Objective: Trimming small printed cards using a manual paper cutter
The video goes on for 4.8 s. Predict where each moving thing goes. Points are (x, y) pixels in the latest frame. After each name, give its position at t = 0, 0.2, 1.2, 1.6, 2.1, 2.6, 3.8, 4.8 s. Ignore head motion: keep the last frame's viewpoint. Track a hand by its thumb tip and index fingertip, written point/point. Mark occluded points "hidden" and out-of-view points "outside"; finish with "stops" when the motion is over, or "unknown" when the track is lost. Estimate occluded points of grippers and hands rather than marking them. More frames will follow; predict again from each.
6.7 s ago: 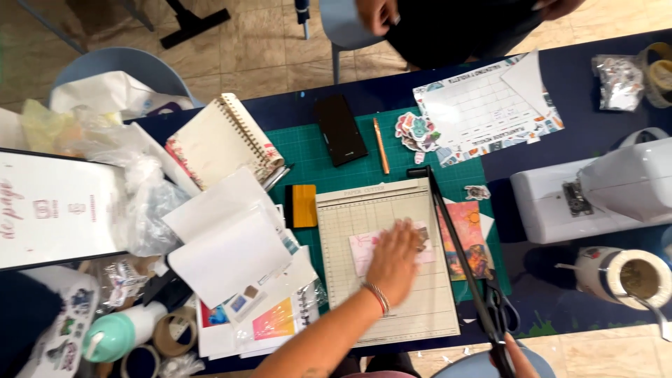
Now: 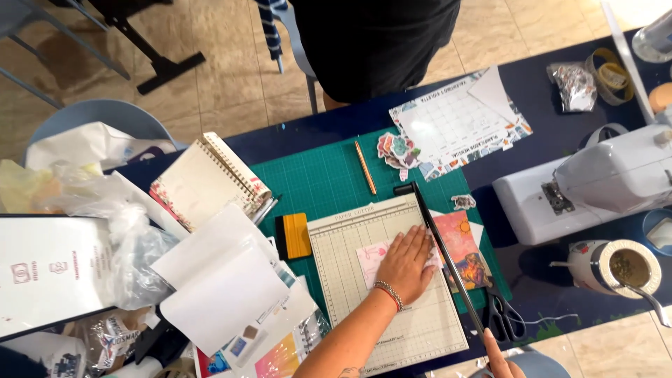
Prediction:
black paper cutter blade arm: (455, 275) (454, 276) (452, 277) (454, 276) (452, 274) (451, 271) (442, 276) (440, 277)
right hand: (489, 374)/(488, 334) (489, 377)/(484, 337) (489, 377)/(488, 338) outside/(488, 339) outside/(487, 334) outside/(487, 337) outside/(475, 336) (461, 376)/(469, 336)

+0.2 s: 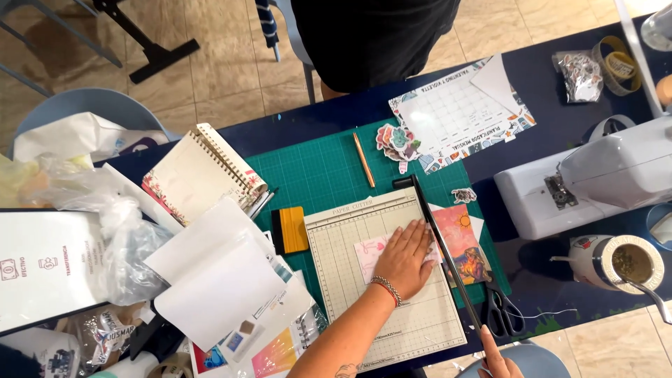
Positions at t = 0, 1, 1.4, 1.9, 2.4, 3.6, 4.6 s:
black paper cutter blade arm: (454, 271) (452, 272) (453, 271) (452, 269) (451, 266) (441, 271) (439, 271)
right hand: (487, 371)/(483, 332) (487, 372)/(487, 334) (487, 374)/(487, 334) (481, 374)/(486, 329) (482, 377)/(486, 332) (466, 376)/(473, 331) (459, 370)/(467, 331)

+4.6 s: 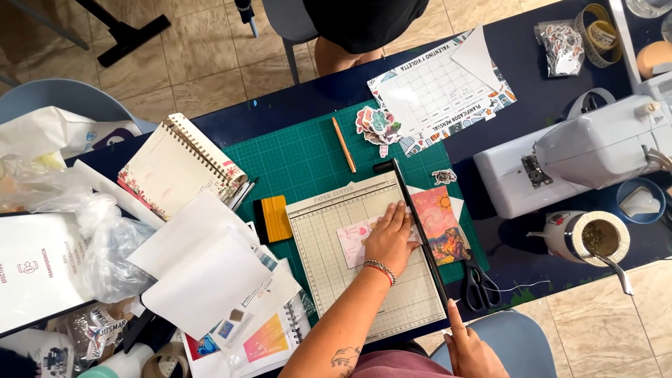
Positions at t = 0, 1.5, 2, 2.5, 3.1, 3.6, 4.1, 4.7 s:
pale pink illustrated card: (378, 239) (358, 249) (358, 249) (390, 251) (401, 241) stops
black paper cutter blade arm: (426, 247) (453, 262) (451, 256) (453, 267) (448, 259) (439, 254) stops
left hand: (419, 244)/(408, 214) (411, 225)/(396, 208) (408, 297)/(410, 299) (406, 279)/(402, 245) (426, 269)/(405, 203) stops
right hand: (445, 338)/(453, 302) (489, 361)/(505, 306) (484, 345)/(505, 291) (476, 359)/(507, 300) (471, 352)/(482, 300) (471, 351)/(472, 305) (468, 353)/(470, 308) (465, 351)/(466, 308)

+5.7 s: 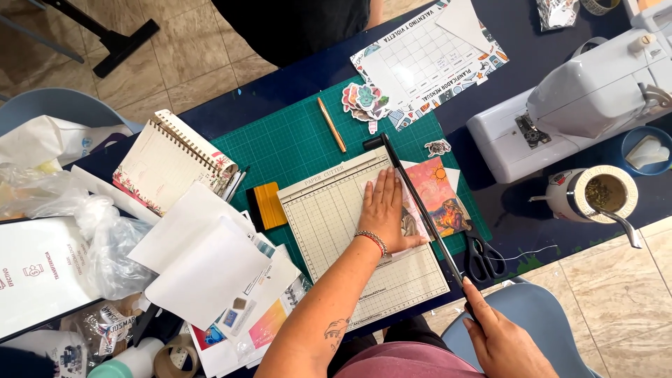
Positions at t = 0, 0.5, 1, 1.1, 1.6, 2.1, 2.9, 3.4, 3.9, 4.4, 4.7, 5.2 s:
pale pink illustrated card: (403, 218) (403, 218) (404, 217) (404, 216) (405, 216) (406, 216) (407, 213) (383, 224) (356, 227) stops
black paper cutter blade arm: (432, 227) (431, 227) (430, 227) (430, 226) (429, 225) (427, 224) (431, 222) (427, 226) (436, 240) stops
left hand: (426, 243)/(397, 178) (426, 243)/(398, 177) (426, 244)/(398, 177) (426, 244)/(398, 176) (429, 246)/(401, 175) (429, 246)/(401, 176) (431, 244)/(404, 174) (409, 253)/(377, 187) (384, 257)/(356, 205) (355, 262)/(348, 232) (368, 260)/(353, 191) (368, 259)/(357, 193)
right hand: (468, 324)/(468, 279) (469, 324)/(468, 279) (467, 321)/(466, 279) (466, 321)/(465, 279) (462, 319)/(462, 278) (459, 318)/(460, 279) (449, 306)/(458, 270) (444, 304)/(464, 262) (458, 246)/(461, 210) (455, 234)/(446, 211) (355, 217)/(352, 197) (403, 290)/(383, 268)

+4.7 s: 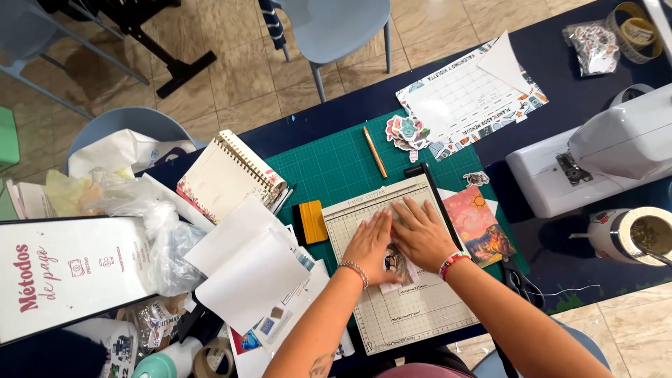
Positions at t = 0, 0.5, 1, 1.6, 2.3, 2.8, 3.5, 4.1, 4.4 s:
pale pink illustrated card: (391, 252) (390, 252) (388, 252) (388, 254) (370, 244) stops
coral card with sun illustration: (479, 227) (479, 227) (479, 227) (478, 223) (497, 282) (417, 264) (399, 252) stops
black paper cutter blade arm: (470, 268) (470, 268) (470, 268) (470, 268) (470, 268) (465, 269) (509, 271) stops
left hand: (402, 281)/(390, 213) (400, 281)/(393, 217) (400, 278)/(393, 218) (404, 271)/(395, 219) (472, 264)/(480, 255) (404, 267)/(404, 249) (464, 219)/(471, 212) (471, 235)/(478, 246) (503, 266)/(504, 261)
right hand: (390, 239)/(388, 220) (434, 314)/(416, 290) (415, 322)/(398, 298) (485, 267)/(494, 246) (521, 268)/(513, 255) (491, 367)/(499, 320) (559, 369)/(565, 322) (556, 364)/(560, 320) (552, 361)/(557, 314)

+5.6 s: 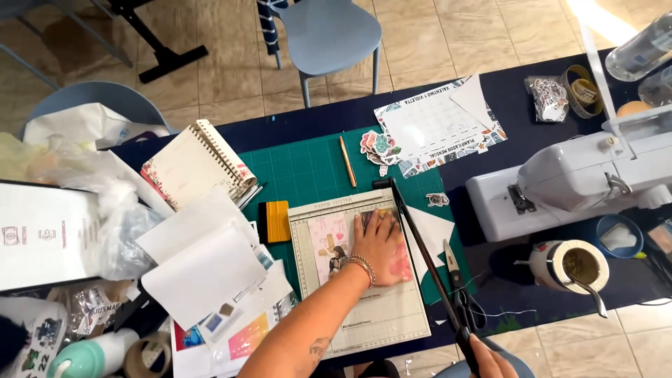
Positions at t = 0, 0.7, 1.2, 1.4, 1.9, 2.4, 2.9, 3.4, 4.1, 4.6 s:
right hand: (475, 375)/(472, 334) (456, 372)/(461, 335) stops

